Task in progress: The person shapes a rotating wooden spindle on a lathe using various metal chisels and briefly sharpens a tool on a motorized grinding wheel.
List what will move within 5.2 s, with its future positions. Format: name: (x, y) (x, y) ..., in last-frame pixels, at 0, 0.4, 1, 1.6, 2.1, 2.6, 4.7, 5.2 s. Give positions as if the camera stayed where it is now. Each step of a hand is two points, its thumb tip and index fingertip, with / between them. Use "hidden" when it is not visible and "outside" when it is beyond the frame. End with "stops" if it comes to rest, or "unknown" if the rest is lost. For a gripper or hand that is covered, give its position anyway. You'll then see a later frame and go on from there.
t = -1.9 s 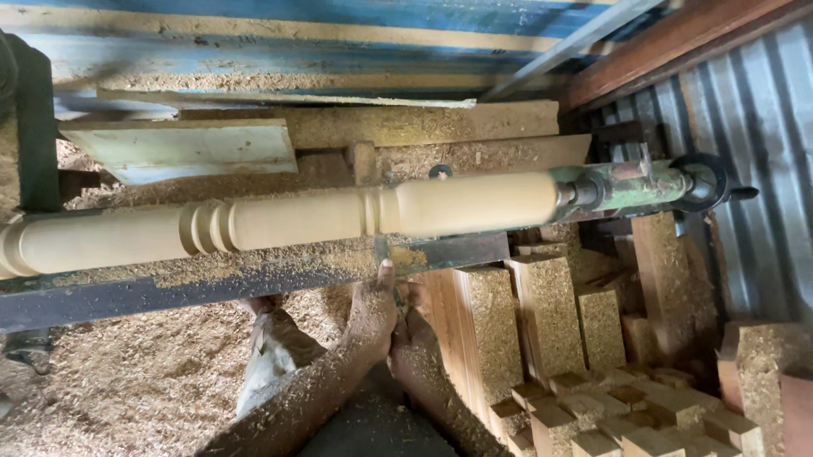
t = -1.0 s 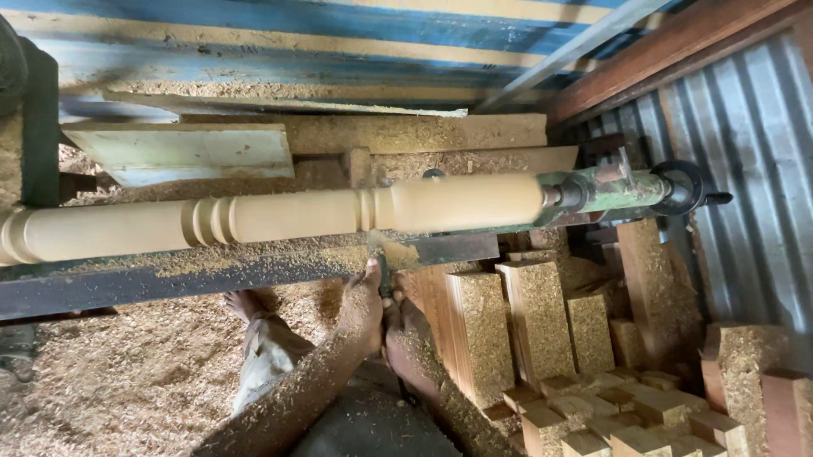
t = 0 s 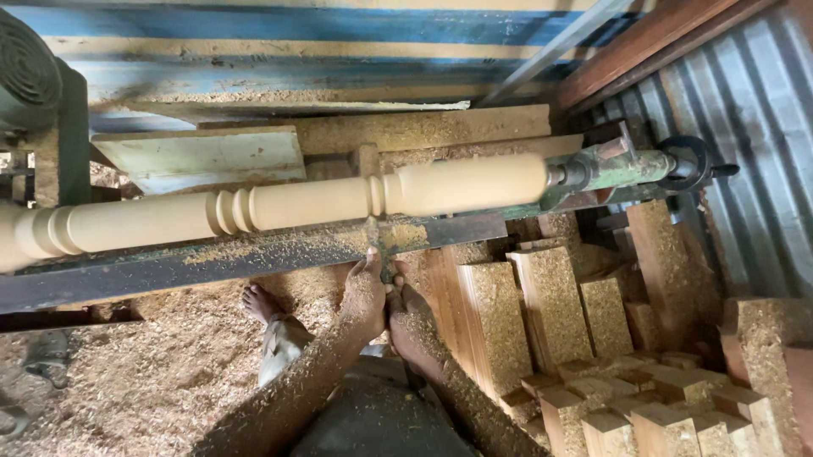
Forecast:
narrow dark metal turning gouge: (387, 282) (380, 276) (309, 320) (375, 418) outside outside outside outside
left hand: (378, 251)/(395, 263) (375, 249)/(392, 257) (316, 355)/(332, 361) (317, 377)/(341, 370) (449, 391)/(433, 382) (440, 383)/(421, 368) unknown
right hand: (392, 286)/(387, 274) (388, 279)/(382, 275) (322, 333)/(324, 316) outside/(397, 445) outside outside outside outside

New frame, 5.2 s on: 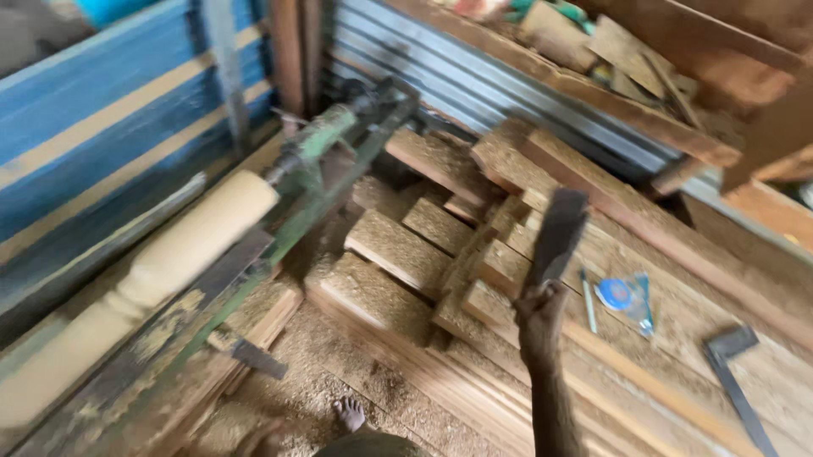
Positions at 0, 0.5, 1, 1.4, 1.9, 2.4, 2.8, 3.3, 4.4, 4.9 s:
wide flat chisel with wooden handle: (549, 269) (262, 390) (138, 422) (128, 358) (113, 345) (130, 350) (119, 361) (111, 370) (103, 341) (116, 340)
left hand: (304, 439)/(295, 424) outside/(142, 407) (107, 426)/(141, 401) (134, 372)/(178, 354) (111, 358)/(163, 344) (143, 367)/(194, 347) (133, 370)/(183, 355) (121, 373)/(157, 371) (107, 364)/(147, 353) (111, 359)/(152, 354)
right hand: (520, 297)/(540, 284) (359, 363)/(357, 337) (224, 403)/(219, 394) (175, 355)/(170, 338) (173, 346)/(176, 333) (153, 353)/(166, 342) (155, 371)/(165, 349) (167, 386)/(168, 362) (175, 344)/(171, 327) (187, 345)/(187, 328)

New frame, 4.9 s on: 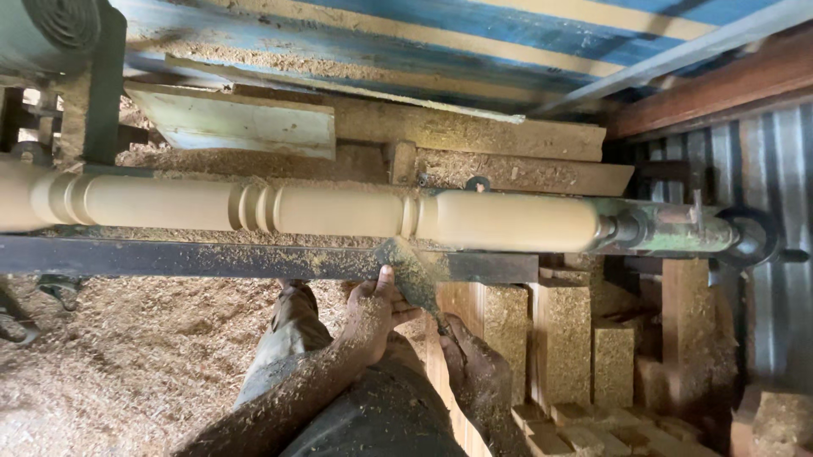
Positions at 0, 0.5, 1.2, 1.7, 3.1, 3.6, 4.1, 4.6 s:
wide flat chisel with wooden handle: (432, 310) (421, 317) (411, 319) (408, 322) (432, 318) (448, 316) (419, 326) (398, 318)
left hand: (386, 269)/(401, 285) (379, 272)/(396, 291) (379, 269)/(391, 287) (380, 276)/(384, 290) (391, 280)/(399, 291) (400, 277)/(428, 284) (391, 275)/(398, 287) (393, 284)/(381, 298)
right hand: (443, 340)/(450, 315) (434, 358)/(437, 333) (415, 361)/(429, 332) (412, 364)/(427, 338) (441, 349)/(450, 327) (460, 345)/(467, 320) (420, 367)/(435, 344) (383, 363)/(400, 338)

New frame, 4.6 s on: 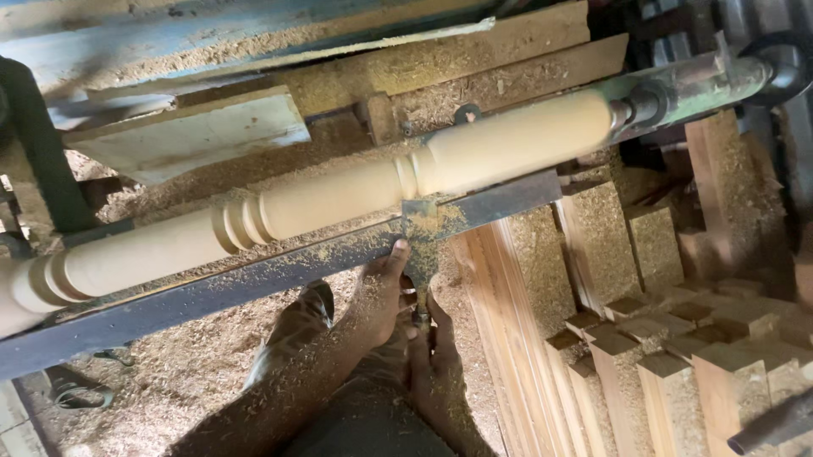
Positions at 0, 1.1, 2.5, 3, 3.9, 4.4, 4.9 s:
wide flat chisel with wooden handle: (420, 282) (412, 285) (403, 282) (412, 281) (410, 287) (417, 278) (427, 278)
left hand: (406, 250)/(399, 267) (389, 268)/(390, 261) (395, 283)/(391, 246) (403, 290)/(394, 251) (409, 293)/(404, 254) (409, 283)/(407, 243) (415, 289)/(410, 246)
right hand: (418, 329)/(429, 300) (402, 329)/(420, 301) (390, 333)/(402, 304) (414, 328)/(423, 299) (391, 334)/(405, 306) (402, 327)/(416, 298) (418, 322)/(429, 296)

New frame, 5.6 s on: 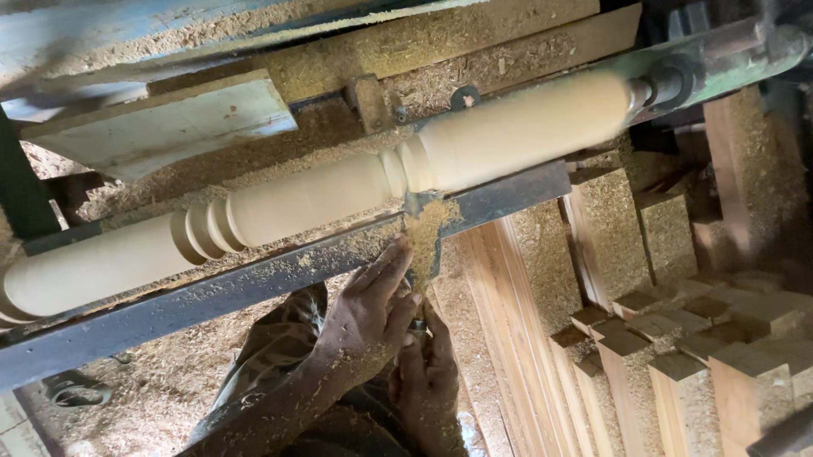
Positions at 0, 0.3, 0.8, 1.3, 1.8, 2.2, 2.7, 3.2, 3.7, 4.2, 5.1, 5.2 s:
wide flat chisel with wooden handle: (419, 284) (416, 283) (414, 281) (419, 282) (359, 333) (271, 343) (74, 453) outside outside outside outside outside
left hand: (413, 293)/(402, 242) (410, 292)/(402, 244) (409, 293)/(401, 251) (414, 294)/(407, 246) (324, 339)/(333, 315) (221, 324)/(243, 303) outside/(14, 403) outside outside outside outside outside
right hand: (409, 336)/(420, 304) (404, 341)/(416, 307) (384, 343)/(401, 311) (405, 336)/(415, 304) (384, 382)/(384, 346) (277, 388)/(289, 344) (155, 451)/(136, 432) outside/(80, 456) outside outside outside outside

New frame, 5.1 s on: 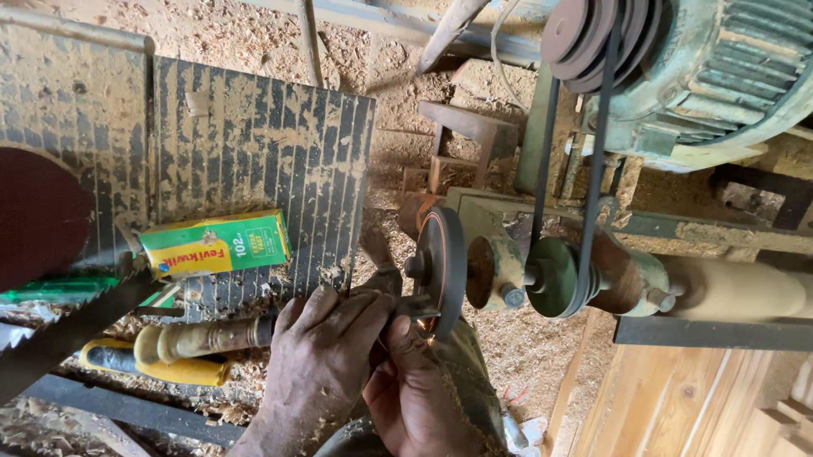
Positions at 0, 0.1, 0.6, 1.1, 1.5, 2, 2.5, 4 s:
wide flat chisel with wooden handle: (290, 328) (286, 330) (284, 328) (285, 326) (281, 328) (286, 325) (286, 331) (350, 453)
left hand: (377, 340)/(383, 301) (374, 339)/(382, 300) (372, 340)/(378, 305) (368, 337)/(379, 301) (375, 338)/(379, 302) (371, 338)/(380, 301) (371, 343)/(382, 304) outside/(411, 416)
right hand: (405, 324)/(388, 317) (403, 321)/(383, 318) (402, 320)/(381, 318) (399, 319)/(374, 308) (400, 323)/(375, 310) (400, 318)/(373, 307) (404, 322)/(381, 310) outside/(361, 446)

